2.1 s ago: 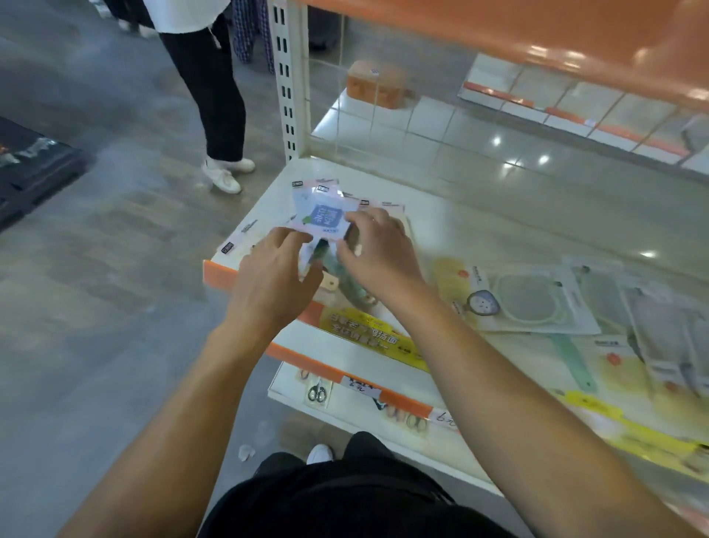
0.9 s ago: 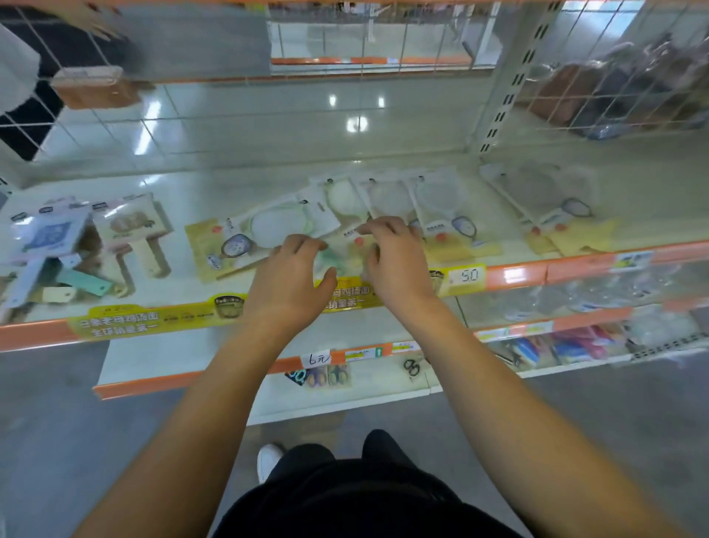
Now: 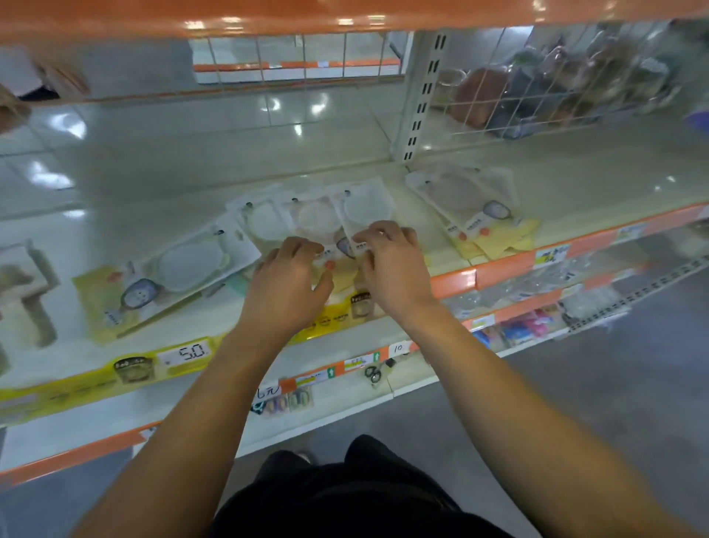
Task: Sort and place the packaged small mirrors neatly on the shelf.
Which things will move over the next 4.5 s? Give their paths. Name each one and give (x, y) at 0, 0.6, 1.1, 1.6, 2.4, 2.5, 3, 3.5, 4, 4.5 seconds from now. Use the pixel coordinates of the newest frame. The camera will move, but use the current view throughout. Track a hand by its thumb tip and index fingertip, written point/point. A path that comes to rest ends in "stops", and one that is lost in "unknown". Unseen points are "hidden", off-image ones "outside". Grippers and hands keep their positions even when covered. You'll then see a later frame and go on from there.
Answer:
blue-grey round hand mirror in yellow and clear packet: (374, 222) (374, 222) (376, 221) (365, 222) (384, 217) (396, 213) (501, 186) (501, 201) stops
left hand: (326, 272)/(317, 252) (326, 256)/(309, 241) (355, 255)/(336, 243) (343, 254)/(326, 239) (345, 258)/(334, 242) (362, 252)/(351, 239) (473, 219)/(447, 209) (490, 224)/(470, 210) (497, 212)/(469, 195) (467, 281)/(430, 260)
right hand: (370, 258)/(360, 244) (345, 242)/(361, 213) (354, 241)/(354, 224) (356, 240)/(345, 224) (383, 229)/(369, 210) (397, 227)/(382, 207) (501, 189)/(491, 172) (491, 207)/(492, 190) (499, 207)/(491, 189) (464, 257)/(444, 243)

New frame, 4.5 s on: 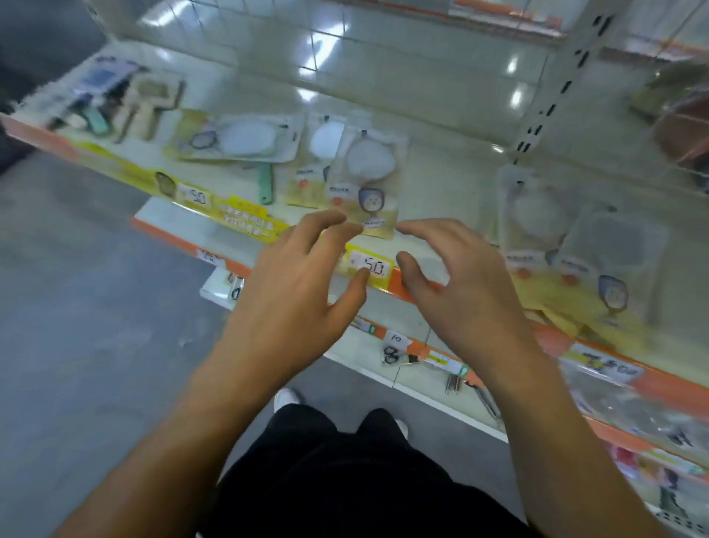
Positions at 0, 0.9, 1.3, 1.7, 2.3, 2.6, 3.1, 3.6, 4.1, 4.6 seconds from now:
green round hand mirror in yellow and clear packet: (235, 138) (235, 138) (235, 138) (239, 137) (241, 139) (234, 143) (231, 148) (271, 142) (373, 171) (512, 204)
left hand: (363, 267)/(355, 228) (105, 215)/(112, 185) (154, 165)/(156, 145) (189, 144)/(189, 129) (180, 131)/(188, 118) (186, 130)/(192, 122) (181, 133)/(190, 120) (203, 132)/(213, 119) (322, 178)/(333, 162) (452, 219)/(458, 201)
right hand: (402, 252)/(398, 227) (135, 211)/(140, 192) (180, 163)/(189, 144) (214, 155)/(222, 120) (218, 164)/(226, 115) (200, 163)/(225, 116) (197, 164)/(222, 120) (239, 151)/(277, 125) (347, 177)/(392, 161) (489, 217)/(534, 199)

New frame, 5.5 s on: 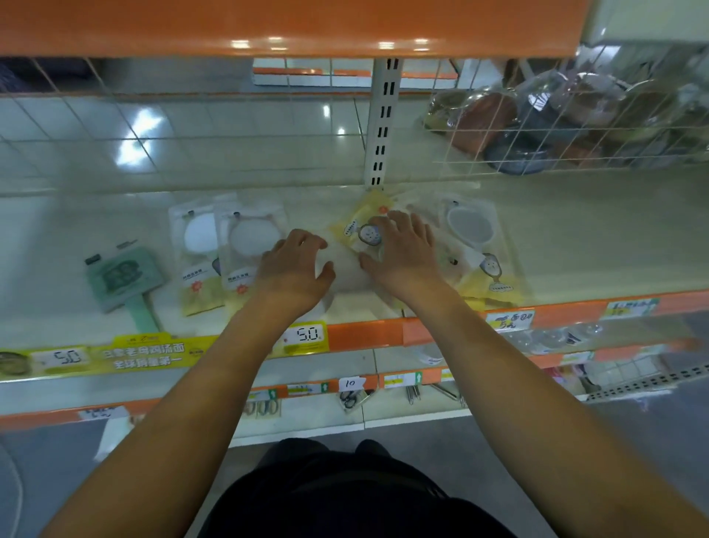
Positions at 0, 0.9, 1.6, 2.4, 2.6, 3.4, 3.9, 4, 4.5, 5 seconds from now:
mint green square hand mirror: (125, 280) (125, 280) (134, 276) (132, 278) (119, 274) outside outside outside outside outside
left hand: (330, 260)/(323, 244) (157, 301)/(153, 280) (35, 315)/(34, 293) (42, 322)/(33, 303) (31, 320)/(19, 301) outside outside outside outside outside
right hand: (358, 254)/(371, 220) (200, 278)/(214, 244) (88, 292)/(106, 253) (90, 314)/(106, 275) (79, 309)/(94, 275) outside outside outside outside outside

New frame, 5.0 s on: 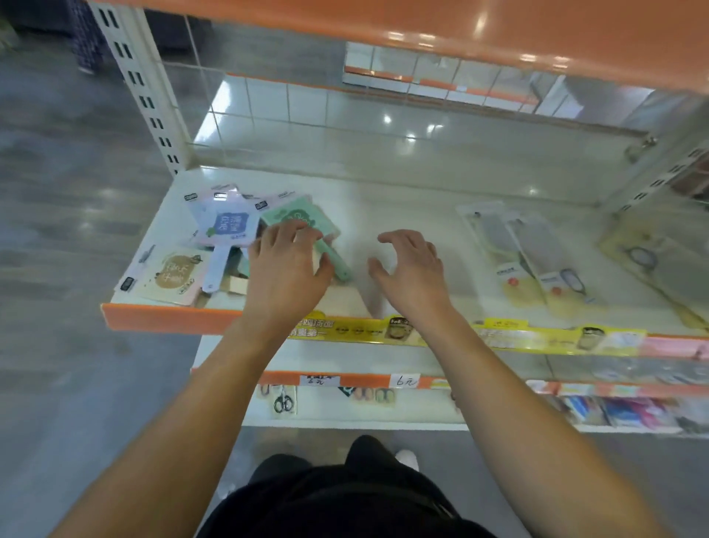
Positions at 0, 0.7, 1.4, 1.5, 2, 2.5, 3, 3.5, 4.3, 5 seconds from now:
pink round hand mirror in yellow and clear packet: (554, 266) (554, 266) (554, 266) (554, 266) (541, 266) (536, 264) (524, 269) (530, 271) (520, 271) (608, 255)
left hand: (321, 258)/(314, 240) (511, 266)/(499, 247) (540, 273)/(527, 255) (532, 272)/(518, 254) (503, 267)/(493, 249) (495, 261)/(487, 244) (511, 262)/(502, 245) (535, 264)/(521, 247) (528, 261)/(514, 247) (591, 262)/(581, 245)
right hand: (374, 261)/(381, 239) (527, 264)/(529, 246) (551, 266)/(558, 243) (548, 259)/(556, 239) (527, 269)/(535, 246) (517, 264)/(525, 247) (516, 265)/(521, 246) (527, 267)/(530, 243) (520, 267)/(520, 247) (615, 254)/(617, 233)

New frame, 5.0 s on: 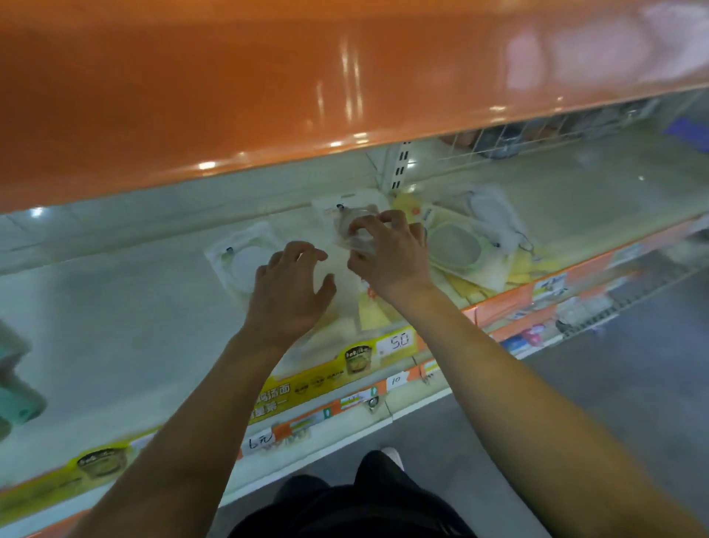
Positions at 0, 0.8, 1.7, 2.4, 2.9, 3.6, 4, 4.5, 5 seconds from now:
pink round hand mirror in yellow and clear packet: (366, 253) (476, 225) (476, 238) stops
pale green round hand mirror in yellow and clear packet: (260, 283) (260, 283) (260, 283) (260, 283) (263, 284) (299, 299) (395, 282) (440, 244) (423, 242)
left hand: (329, 278)/(322, 259) (446, 243)/(439, 230) (407, 260)/(395, 244) (226, 315)/(204, 294) (184, 344)/(167, 324) (239, 332)/(227, 304) (365, 293)/(355, 269) (420, 263)/(410, 241) (416, 261)/(403, 241)
right hand: (356, 257)/(357, 231) (471, 215)/(477, 193) (419, 228)/(436, 197) (249, 288)/(249, 254) (229, 309)/(236, 275) (279, 310)/(278, 282) (389, 294)/(391, 273) (441, 252)/(441, 231) (415, 259)/(419, 228)

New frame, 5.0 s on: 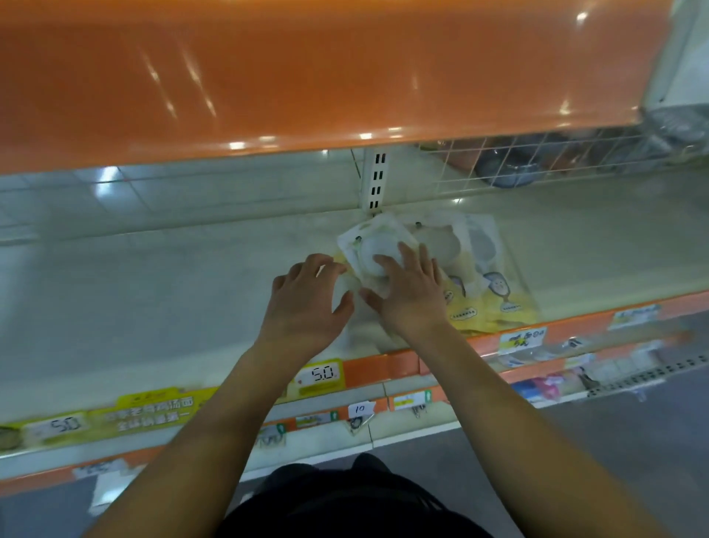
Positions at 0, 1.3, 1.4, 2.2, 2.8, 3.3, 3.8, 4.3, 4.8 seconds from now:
mint green square hand mirror: outside outside outside outside outside outside outside outside (23, 304)
left hand: (349, 291)/(343, 266) outside outside outside outside outside outside outside outside
right hand: (361, 287)/(377, 254) outside outside outside outside outside outside outside outside/(8, 297)

